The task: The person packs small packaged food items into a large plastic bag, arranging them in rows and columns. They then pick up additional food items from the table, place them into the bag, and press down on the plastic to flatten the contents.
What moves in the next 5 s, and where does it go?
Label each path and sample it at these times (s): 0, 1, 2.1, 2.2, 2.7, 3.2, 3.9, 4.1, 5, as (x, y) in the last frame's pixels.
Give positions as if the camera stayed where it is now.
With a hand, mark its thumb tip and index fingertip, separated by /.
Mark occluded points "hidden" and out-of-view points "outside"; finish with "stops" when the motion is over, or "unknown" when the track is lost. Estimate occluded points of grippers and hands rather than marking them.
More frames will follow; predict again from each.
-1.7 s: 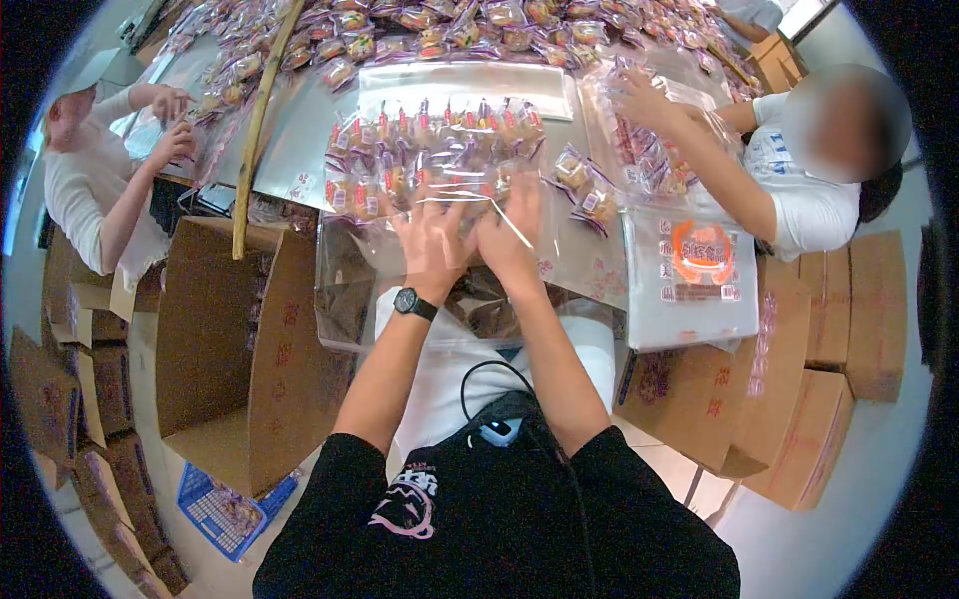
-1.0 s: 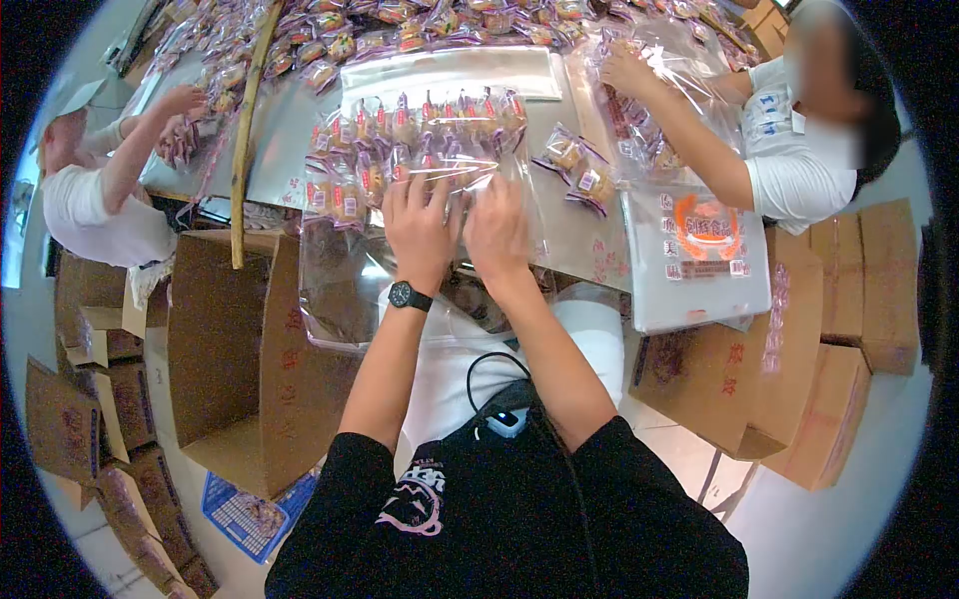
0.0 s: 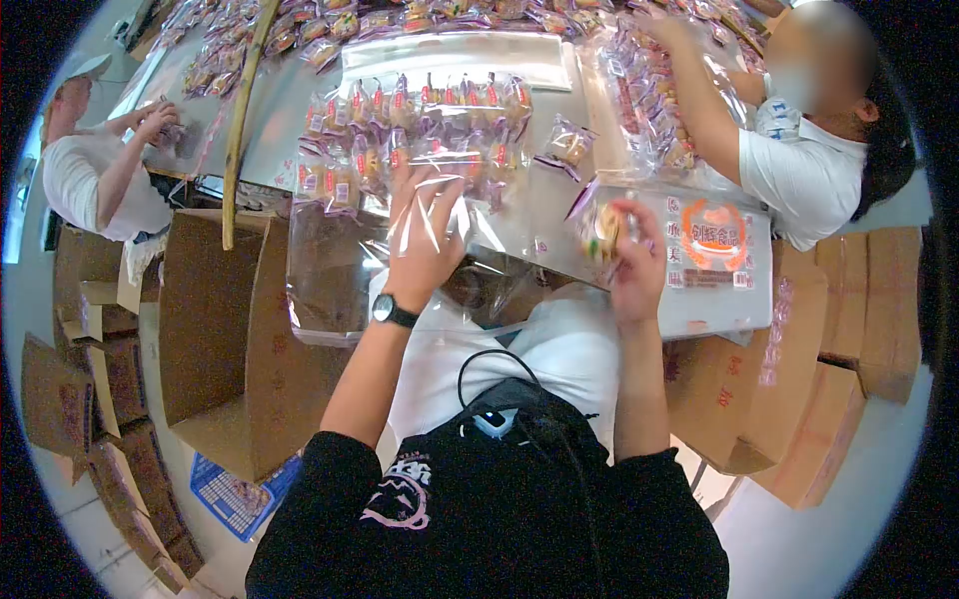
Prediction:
purple-edged wrapped cake: (605, 229) (411, 270) (452, 243) (452, 254) (443, 189) hidden hidden hidden hidden
left hand: (459, 210)/(461, 187) (393, 274)/(389, 263) (409, 209)/(401, 165) (416, 199)/(403, 153) (414, 183)/(418, 158) (415, 184)/(403, 171) (462, 198)/(461, 161) (476, 191)/(480, 148) (506, 187)/(504, 151)
right hand: (608, 240)/(611, 204) (407, 304)/(429, 226) (440, 257)/(467, 212) (447, 273)/(461, 227) (433, 208)/(450, 176) (436, 199)/(448, 165) (474, 200)/(520, 160) (472, 206)/(520, 167) (565, 157)/(569, 124)

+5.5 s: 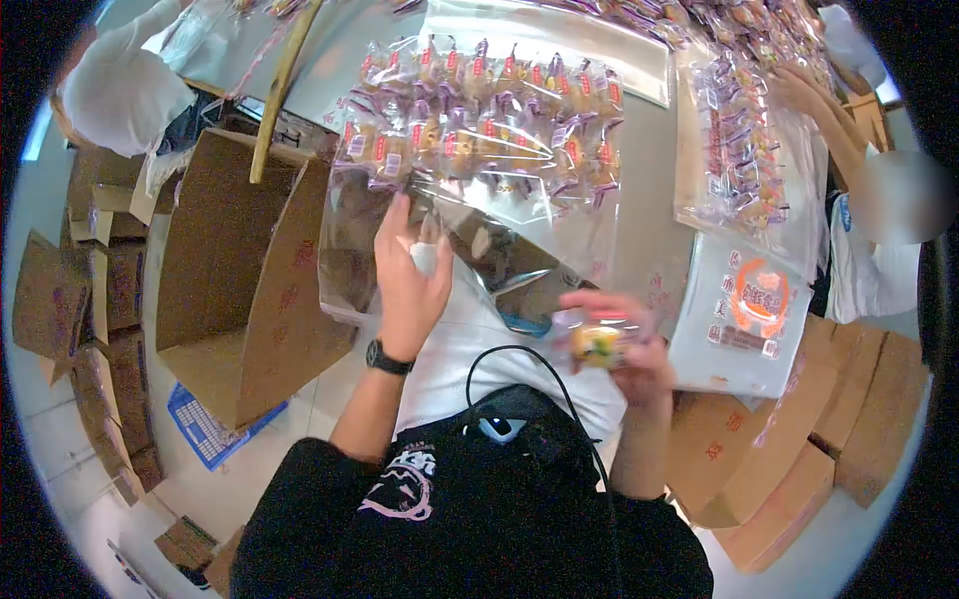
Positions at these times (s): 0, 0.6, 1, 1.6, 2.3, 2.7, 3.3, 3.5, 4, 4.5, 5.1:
large clear plastic bag of snacks: (477, 183) (468, 182) (470, 181) (507, 170) stops
purple-edged wrapped cake: (598, 343) (515, 278) (557, 242) (587, 236) (553, 226) (539, 226) (550, 236) (532, 244) (546, 244) (549, 219) (507, 165)
left hand: (440, 242)/(406, 199) (400, 193)/(391, 184) (420, 171)/(395, 150) (466, 168)/(457, 129) (483, 172)/(472, 125) (489, 174)/(475, 134) (503, 172)/(515, 137) (504, 171)/(514, 137) (504, 167)/(497, 128) (502, 181)/(493, 132) (481, 174)/(478, 151)
right hand: (625, 351)/(584, 293) (494, 288)/(512, 242) (529, 242)/(555, 222) (565, 236)/(593, 212) (545, 236)/(579, 205) (527, 239)/(567, 202) (543, 246)/(573, 209) (518, 260)/(544, 221) (530, 245)/(562, 219) (540, 239)/(567, 201) (487, 196)/(519, 162)

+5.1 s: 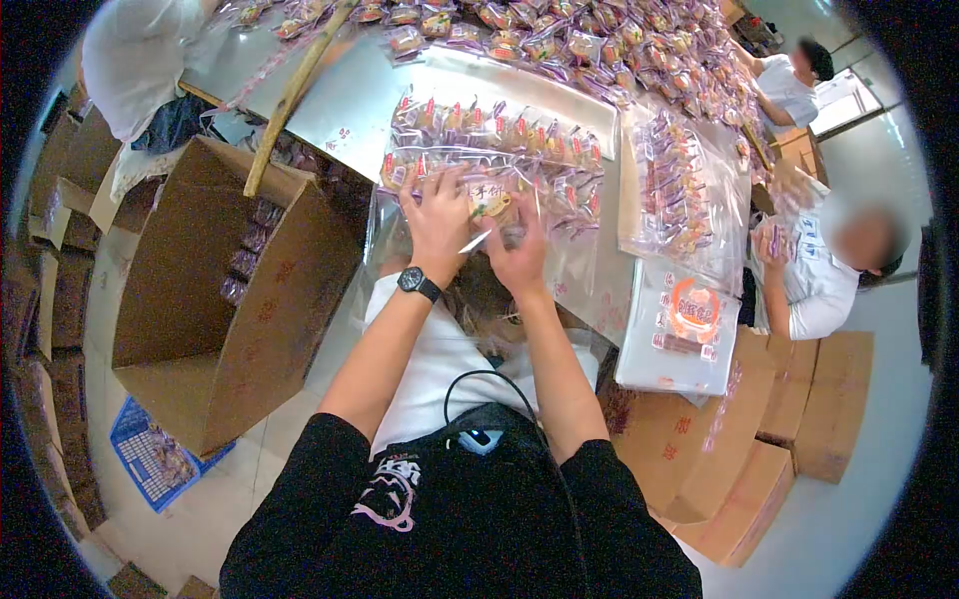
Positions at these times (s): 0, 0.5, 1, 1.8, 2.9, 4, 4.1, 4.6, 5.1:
purple-edged wrapped cake: hidden hidden hidden (580, 51) (501, 298) (523, 218) (512, 219) (520, 207) (523, 194)
left hand: (472, 206)/(472, 187) (475, 198)/(468, 171) (474, 204)/(487, 170) (487, 212)/(492, 177) (488, 212)/(489, 153) (489, 213)/(493, 171) (482, 209)/(490, 173) (479, 202)/(480, 167) (486, 189)/(476, 162)
right hand: (480, 223)/(507, 197) (491, 206)/(503, 174) (492, 228)/(502, 185) (561, 73)/(559, 53) (495, 298)/(505, 261) (500, 237)/(528, 206) (496, 234)/(519, 199) (516, 221)/(521, 198) (518, 209)/(515, 185)

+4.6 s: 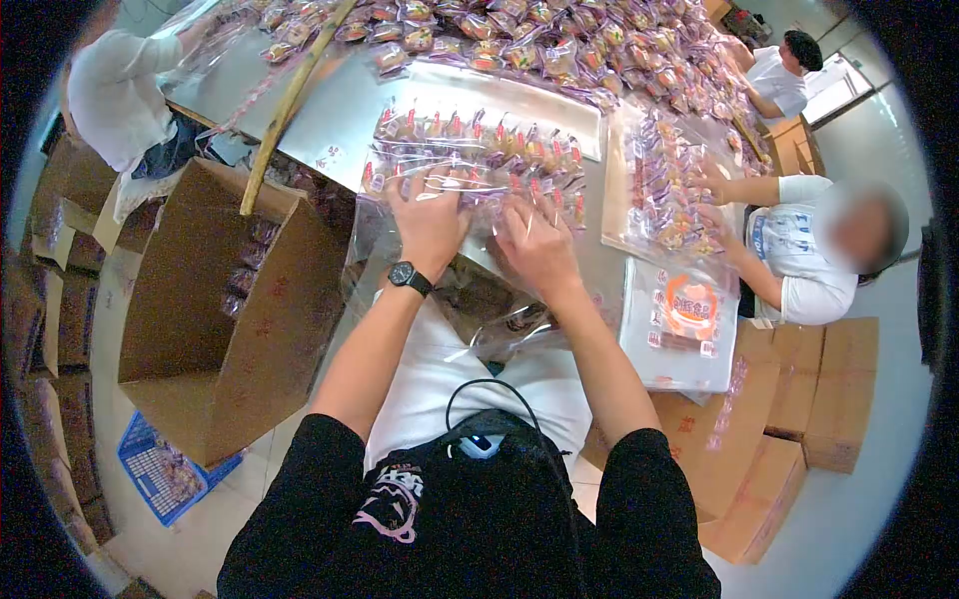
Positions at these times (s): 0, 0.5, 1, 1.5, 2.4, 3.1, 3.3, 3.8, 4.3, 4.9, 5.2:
left hand: (463, 211)/(462, 177) (469, 198)/(457, 172) (472, 200)/(470, 167) (469, 197)/(463, 173) (463, 205)/(468, 170) (483, 210)/(488, 162) (481, 211)/(487, 166) (478, 202)/(485, 166) (481, 208)/(492, 167) (523, 233)/(534, 192) (522, 222)/(529, 191)
right hand: (499, 228)/(502, 206) (501, 216)/(496, 193) (493, 215)/(488, 184) (489, 206)/(492, 178) (478, 214)/(482, 170) (499, 206)/(505, 178) (498, 212)/(502, 181) (502, 208)/(505, 183) (503, 215)/(508, 179) (518, 285)/(536, 242) (522, 261)/(546, 225)

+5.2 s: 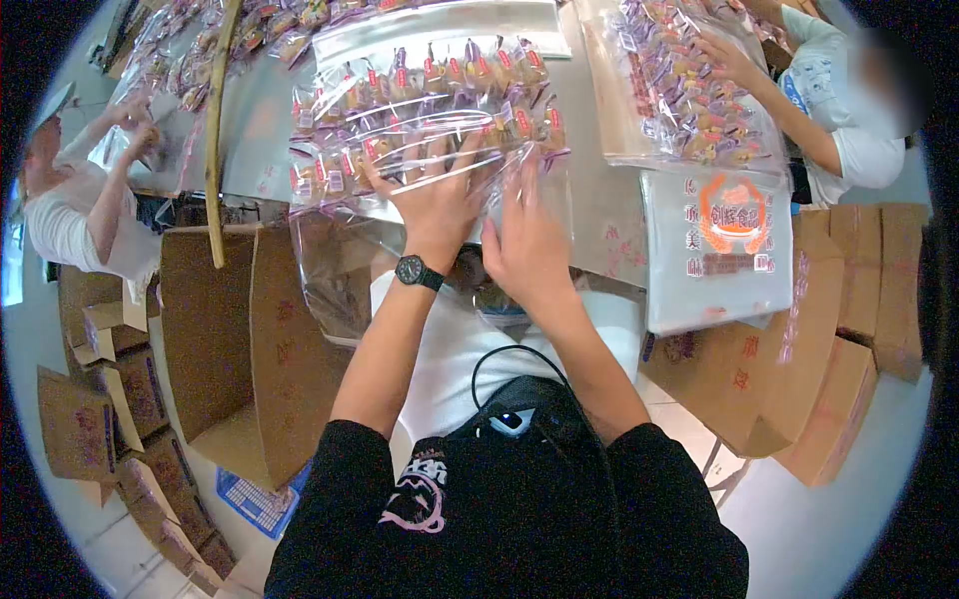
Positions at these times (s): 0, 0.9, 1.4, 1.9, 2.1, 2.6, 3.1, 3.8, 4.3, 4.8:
large clear plastic bag of snacks: (432, 180) (441, 178) (451, 187) (447, 173) (444, 179) (457, 183) (460, 192) (468, 174) (458, 174) (465, 173)
left hand: (488, 170)/(479, 132) (551, 171)/(556, 141) (493, 295)/(484, 270) (339, 278)/(335, 268) (353, 280)/(345, 270) (363, 292)/(355, 278) (377, 302)/(374, 296) (396, 311)/(368, 288) (320, 176)/(296, 160) (286, 144)/(289, 140)
right hand: (496, 222)/(510, 170) (583, 210)/(585, 190) (551, 301)/(551, 276) (407, 272)/(396, 231) (383, 258)/(356, 222) (394, 267)/(367, 235) (374, 260)/(342, 242) (422, 255)/(387, 225) (546, 176)/(590, 132) (559, 212)/(584, 156)

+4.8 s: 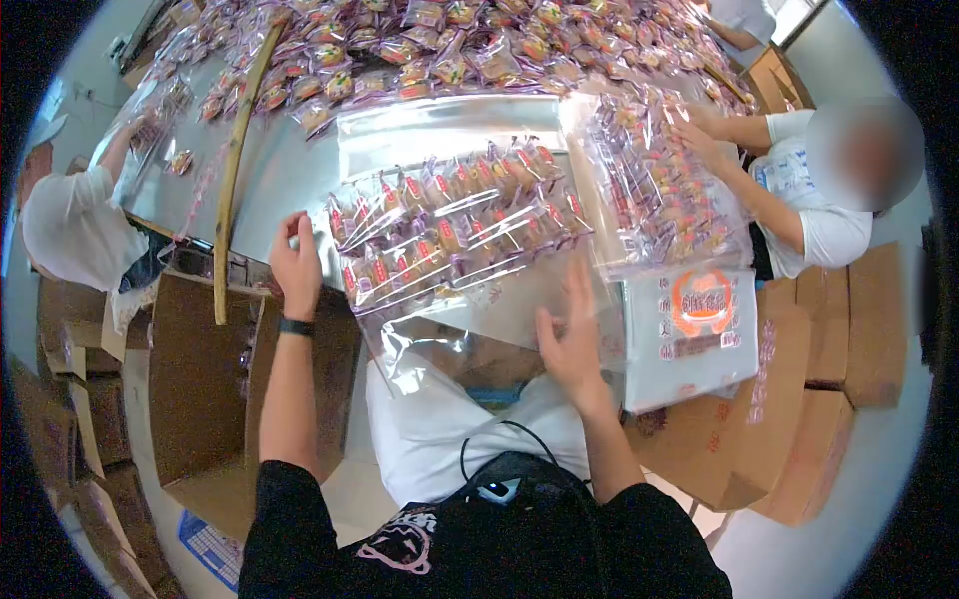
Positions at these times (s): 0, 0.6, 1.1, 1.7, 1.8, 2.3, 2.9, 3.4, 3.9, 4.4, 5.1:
pair of purple-edged wrapped cakes: hidden (485, 60) (475, 56) (511, 79) (499, 81) (557, 141) (503, 411) (466, 362) (432, 315) (465, 305) (453, 329)
left hand: (305, 219)/(306, 214) (314, 209)/(294, 196) (316, 208)/(296, 196) (315, 208)/(296, 198) (315, 208)/(295, 197) (317, 209)/(298, 198) (402, 364)/(390, 329) (390, 347)/(380, 323) (392, 364)/(393, 342) (395, 367)/(382, 345) (404, 379)/(391, 357)
right hand: (553, 310)/(577, 261) (461, 88)/(498, 31) (451, 57)/(485, 26) (559, 42)/(485, 42) (557, 53)/(475, 43) (588, 177)/(571, 162) (495, 429)/(492, 369) (463, 375)/(431, 316) (424, 321)/(382, 286) (472, 339)/(458, 290) (445, 353)/(464, 320)

